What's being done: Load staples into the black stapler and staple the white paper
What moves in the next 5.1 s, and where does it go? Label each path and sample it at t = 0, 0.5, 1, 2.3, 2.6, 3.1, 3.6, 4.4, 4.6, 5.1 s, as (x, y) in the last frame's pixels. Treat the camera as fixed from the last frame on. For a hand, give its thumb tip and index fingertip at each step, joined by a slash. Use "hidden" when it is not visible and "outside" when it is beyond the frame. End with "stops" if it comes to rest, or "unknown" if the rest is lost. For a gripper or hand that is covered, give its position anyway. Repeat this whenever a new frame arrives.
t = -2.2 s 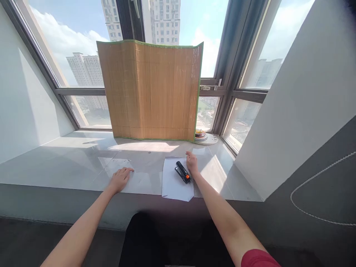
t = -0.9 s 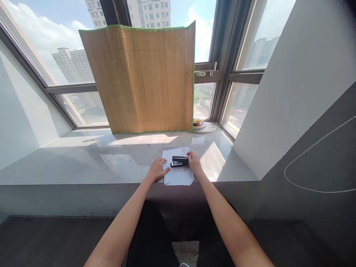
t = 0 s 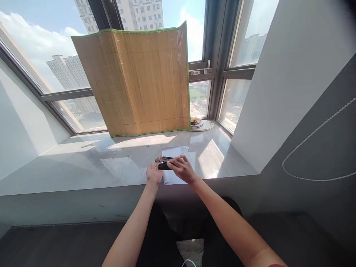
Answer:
black stapler: (166, 163) (176, 158) (180, 161) stops
small strip of staples: hidden (156, 166) (157, 166) (196, 143) stops
small strip of staples: hidden hidden hidden hidden hidden hidden (156, 155) (162, 158) (163, 159) (167, 161)
left hand: (152, 163)/(158, 158) (151, 164)/(156, 157) (148, 164)/(158, 157) (152, 163)/(157, 162) (155, 157)/(157, 158) (150, 151)/(151, 148) (157, 155)/(158, 155) (168, 162)/(168, 158) (169, 163)/(169, 160) (169, 163)/(169, 161)
right hand: (172, 165)/(167, 166) (178, 160)/(177, 158) (168, 163)/(165, 161) (199, 142)/(200, 143) (199, 149)/(198, 150) (195, 149)/(194, 145) (194, 150)/(192, 148) (181, 166)/(178, 158) stops

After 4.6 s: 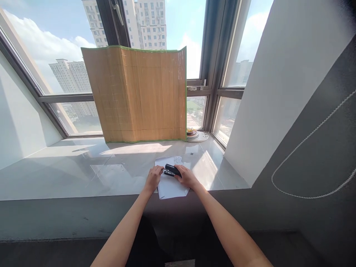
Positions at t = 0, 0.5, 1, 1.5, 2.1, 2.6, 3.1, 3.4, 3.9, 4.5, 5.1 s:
black stapler: (173, 171) (173, 172) (172, 172) (175, 170) (179, 169) (173, 172) (197, 168) (155, 165) stops
left hand: (164, 172)/(164, 170) (163, 172)/(164, 170) (163, 172)/(164, 170) (163, 172)/(167, 170) (165, 175)/(167, 173) (160, 171)/(161, 170) (139, 172)/(140, 172) (138, 173)/(139, 172) (134, 171)/(135, 172) (133, 171)/(135, 172) (161, 178)/(162, 171)
right hand: (176, 176)/(173, 167) (176, 177)/(172, 168) (176, 176)/(172, 169) (178, 172)/(175, 166) (183, 168)/(179, 164) (176, 173)/(173, 168) (199, 172)/(197, 168) (198, 156)/(196, 155) (162, 161)/(162, 155) (154, 162)/(157, 154) (175, 154)/(172, 154)

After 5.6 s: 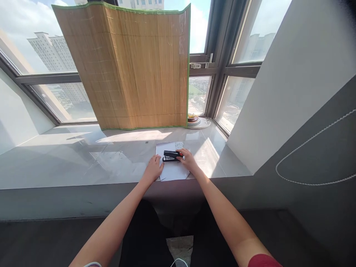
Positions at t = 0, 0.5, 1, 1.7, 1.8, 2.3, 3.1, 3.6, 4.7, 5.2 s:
left hand: (163, 163)/(162, 158) (163, 163)/(160, 156) (163, 163)/(159, 155) (163, 164)/(159, 156) (163, 164)/(159, 156) (163, 164)/(159, 156) (147, 155)/(149, 151) (142, 159)/(152, 155) (142, 160)/(141, 158) (149, 162)/(150, 162)
right hand: (177, 157)/(175, 152) (184, 150)/(185, 159) (184, 151)/(189, 159) (184, 151)/(189, 159) (184, 151)/(189, 159) (184, 151)/(189, 159) (176, 158)/(174, 153) (176, 163)/(169, 162) (177, 155)/(177, 154) (176, 156)/(178, 154)

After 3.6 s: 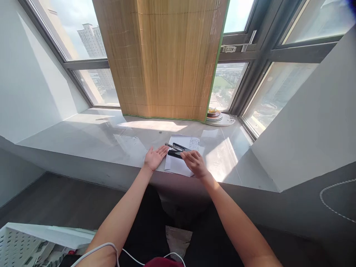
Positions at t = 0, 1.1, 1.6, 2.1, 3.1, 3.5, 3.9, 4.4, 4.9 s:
black stapler: (178, 151) (185, 147) stops
small strip of staples: hidden hidden hidden (166, 158) (198, 144) (212, 138) stops
left hand: (153, 146)/(163, 145) (152, 148)/(152, 146) (159, 151)/(160, 151) (167, 155)/(170, 155) (155, 155)/(156, 151) (156, 154)/(156, 151) (160, 135)/(163, 132) (163, 136)/(166, 137) (165, 137)/(168, 140)
right hand: (185, 157)/(178, 155) (187, 150)/(188, 148) (186, 150)/(190, 149) (179, 159)/(176, 156) (213, 140)/(213, 141) (215, 144)/(215, 142) (210, 151)/(210, 149) stops

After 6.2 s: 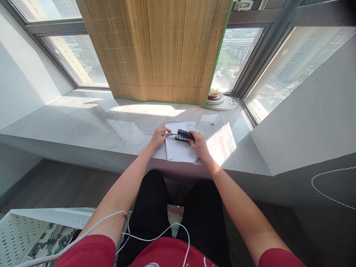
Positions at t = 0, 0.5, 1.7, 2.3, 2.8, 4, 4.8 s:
black stapler: (185, 136) (185, 135) (185, 138) (185, 139) (214, 142) (204, 143) (204, 143)
left hand: (170, 133)/(172, 132) (172, 135)/(174, 134) (175, 138)/(175, 132) (175, 140)/(177, 135) (176, 141)/(177, 138) (196, 159)/(202, 149) (196, 159)/(203, 150)
right hand: (190, 138)/(187, 132) (189, 138)/(186, 133) (190, 138)/(188, 133) (189, 139)/(186, 134) (219, 142)/(216, 136) (206, 148)/(201, 137) (208, 148)/(201, 138)

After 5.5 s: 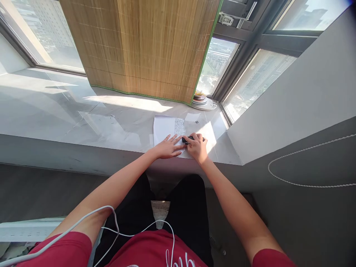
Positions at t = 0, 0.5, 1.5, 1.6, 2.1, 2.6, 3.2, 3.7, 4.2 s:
black stapler: (190, 140) (191, 137) (193, 135) (187, 133) (175, 133) (189, 138) stops
left hand: (181, 154)/(187, 147) (181, 153)/(185, 142) (136, 133)/(132, 124) (136, 133)/(132, 124) (135, 133)/(132, 125) (136, 132)/(132, 124) (126, 133)/(125, 125) (122, 130)/(123, 124) (122, 130)/(123, 124)
right hand: (190, 144)/(182, 137) (195, 142)/(196, 133) (193, 138)/(195, 136) (186, 136)/(188, 134) (176, 138)/(177, 135) unknown

